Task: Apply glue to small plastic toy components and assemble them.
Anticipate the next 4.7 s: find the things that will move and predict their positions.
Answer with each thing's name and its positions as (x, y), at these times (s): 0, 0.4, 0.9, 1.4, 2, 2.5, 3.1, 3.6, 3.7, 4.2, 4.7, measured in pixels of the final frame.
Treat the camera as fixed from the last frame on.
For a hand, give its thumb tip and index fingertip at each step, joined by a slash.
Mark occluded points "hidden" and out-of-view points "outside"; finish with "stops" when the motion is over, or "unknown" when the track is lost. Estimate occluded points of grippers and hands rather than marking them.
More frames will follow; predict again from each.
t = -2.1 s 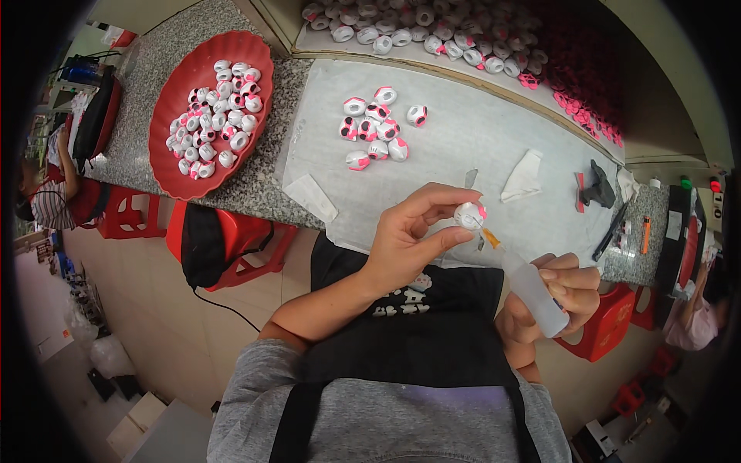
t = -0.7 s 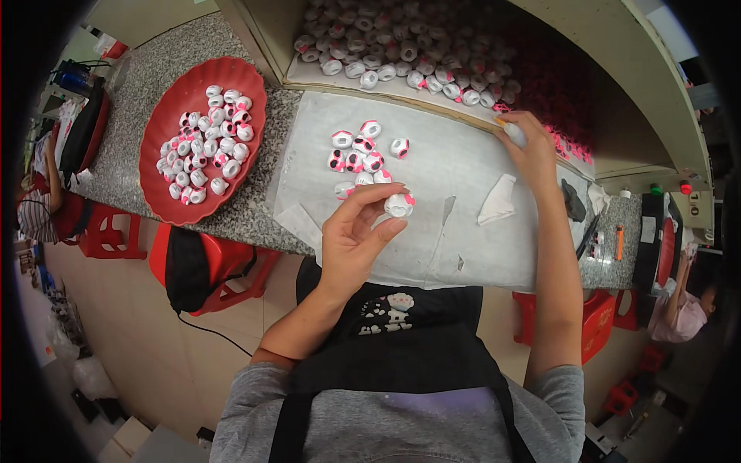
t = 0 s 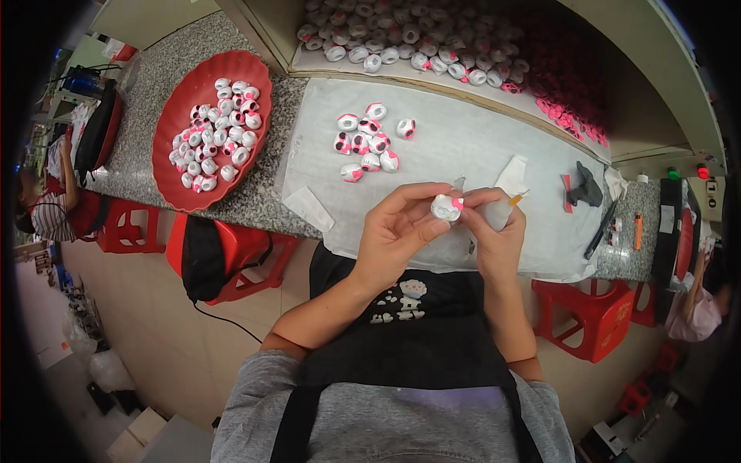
translucent glue bottle with orange needle tip: (498, 214) (520, 235) (501, 236) (496, 238) (499, 243) (499, 243) (474, 230) (512, 224) (517, 228) (517, 230) (555, 266)
white and pink toy shell: (447, 207) (449, 212) (453, 223) (459, 235) (461, 241) (460, 233) (406, 208) (352, 178) (343, 172) (300, 149) (300, 149)
white and pink toy shell: hidden hidden hidden hidden hidden hidden hidden hidden hidden (445, 126) (443, 208)
left hand: (446, 227)/(445, 188) (441, 227)/(448, 201) (445, 238)/(451, 207) (446, 250)/(454, 226) (449, 252)/(457, 234) (450, 247)/(456, 223) (402, 222)/(400, 199) (425, 68)/(441, 55) (434, 55)/(449, 45) (441, 143)/(448, 114) (442, 230)/(446, 191)
right hand: (462, 207)/(468, 202) (477, 237)/(486, 230) (464, 236)/(482, 210) (458, 250)/(464, 220) (460, 259)/(469, 231) (460, 246)/(465, 217) (443, 236)/(444, 201) (490, 230)/(511, 189) (499, 236)/(516, 194) (514, 240)/(519, 208) (539, 276)/(574, 253)

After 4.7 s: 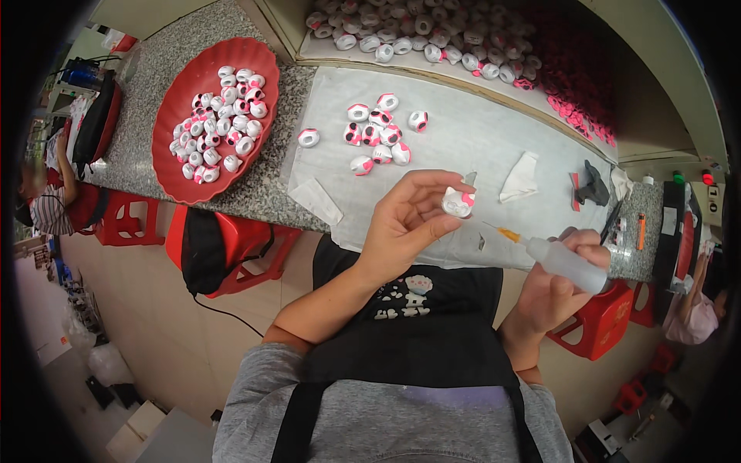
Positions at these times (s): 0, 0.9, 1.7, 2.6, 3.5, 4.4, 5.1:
translucent glue bottle with orange needle tip: (570, 265) (529, 296) (528, 295) (521, 131) (531, 173) (522, 228) (511, 236)
white and pink toy shell: (459, 203) (462, 211) (466, 216) (399, 169) (428, 178) (466, 208) (471, 233)
small pink and black toy insert: hidden hidden hidden hidden (492, 156) (473, 219) (474, 242)
left hand: (457, 225)/(462, 186) (458, 232)/(461, 192) (463, 237)/(468, 198) (405, 190)/(393, 149) (420, 196)/(413, 156) (463, 219)/(471, 196) (463, 248)/(475, 220)
right hand: (555, 275)/(587, 253) (495, 306)/(543, 287) (481, 303)/(541, 287) (504, 134)/(511, 114) (496, 165)/(499, 157) (485, 225)/(490, 220) (472, 248)/(480, 215)

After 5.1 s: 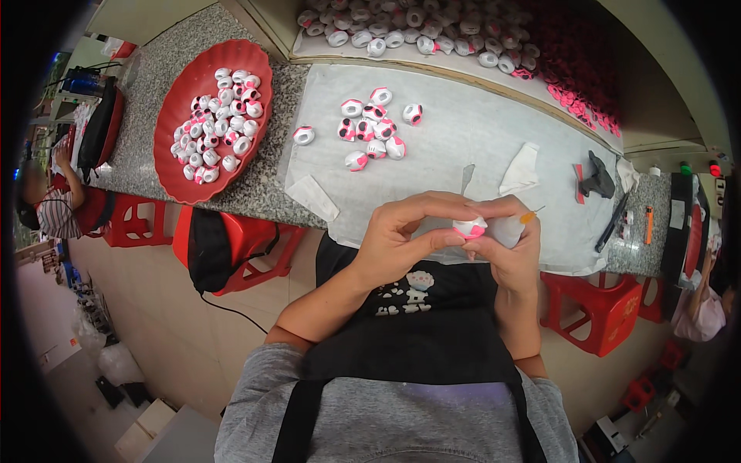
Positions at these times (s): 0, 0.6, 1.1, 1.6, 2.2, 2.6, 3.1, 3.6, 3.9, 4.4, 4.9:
translucent glue bottle with orange needle tip: (507, 229) (507, 229) (503, 225) (500, 222) (495, 221) (500, 231) (552, 230) (555, 246) (543, 242) (568, 243) (523, 281)
white and pink toy shell: (469, 227) (470, 224) (467, 217) (465, 213) (455, 214) (461, 224) (447, 175) (433, 133) stops
white and pink toy shell: (506, 65) (506, 65) (506, 65) (506, 65) (506, 65) (506, 65) (506, 65) (491, 96) (477, 122) (440, 191) (449, 195)
left hand: (458, 242)/(468, 214) (457, 241)/(469, 213) (453, 229)/(465, 203) (453, 230)/(463, 202) (447, 226)/(452, 204) (456, 237)/(464, 214) (424, 155)/(439, 137) (500, 68)/(508, 65) (474, 126)/(485, 104) (432, 211)/(431, 184) (443, 215)/(441, 176)
right hand: (467, 243)/(474, 208) (467, 240)/(474, 211) (469, 231)/(470, 200) (467, 226)/(468, 196) (459, 229)/(463, 200) (467, 234)/(471, 210) (527, 222)/(531, 202) (532, 239)/(540, 218) (538, 254)/(543, 224) (557, 253)/(574, 223) (478, 296)/(537, 272)

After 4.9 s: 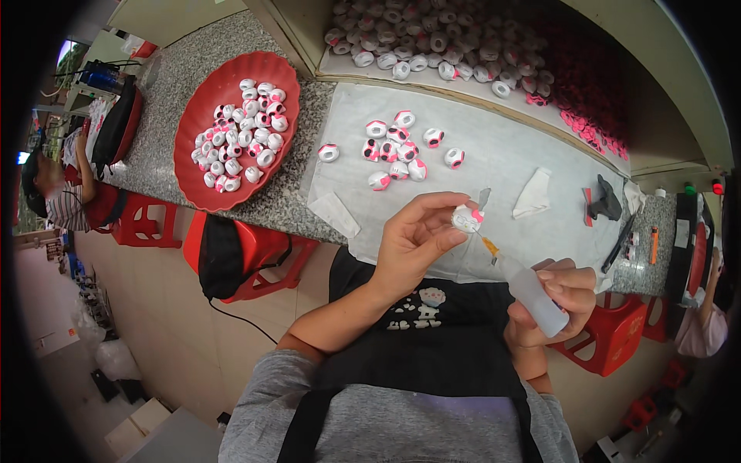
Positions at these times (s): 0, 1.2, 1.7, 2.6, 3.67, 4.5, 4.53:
translucent glue bottle with orange needle tip: (535, 299) (534, 304) (531, 303) (574, 228) (529, 238) (517, 247) (518, 247)
white and pink toy shell: (468, 218) (472, 225) (473, 228) (440, 201) (470, 217) (478, 244) (479, 245)
small pink and black toy insert: hidden hidden hidden hidden (477, 237) (477, 253) (478, 254)
left hand: (462, 236)/(462, 199) (465, 242)/(466, 206) (467, 246)/(473, 210) (438, 221)/(433, 185) (463, 233)/(466, 204) (466, 254)/(474, 226) (467, 256)/(476, 229)
right hand: (493, 312)/(548, 290) (494, 312)/(545, 296) (490, 315)/(542, 297) (558, 229)/(583, 211) (492, 240)/(498, 232) (476, 261)/(484, 231) (477, 262)/(485, 232)

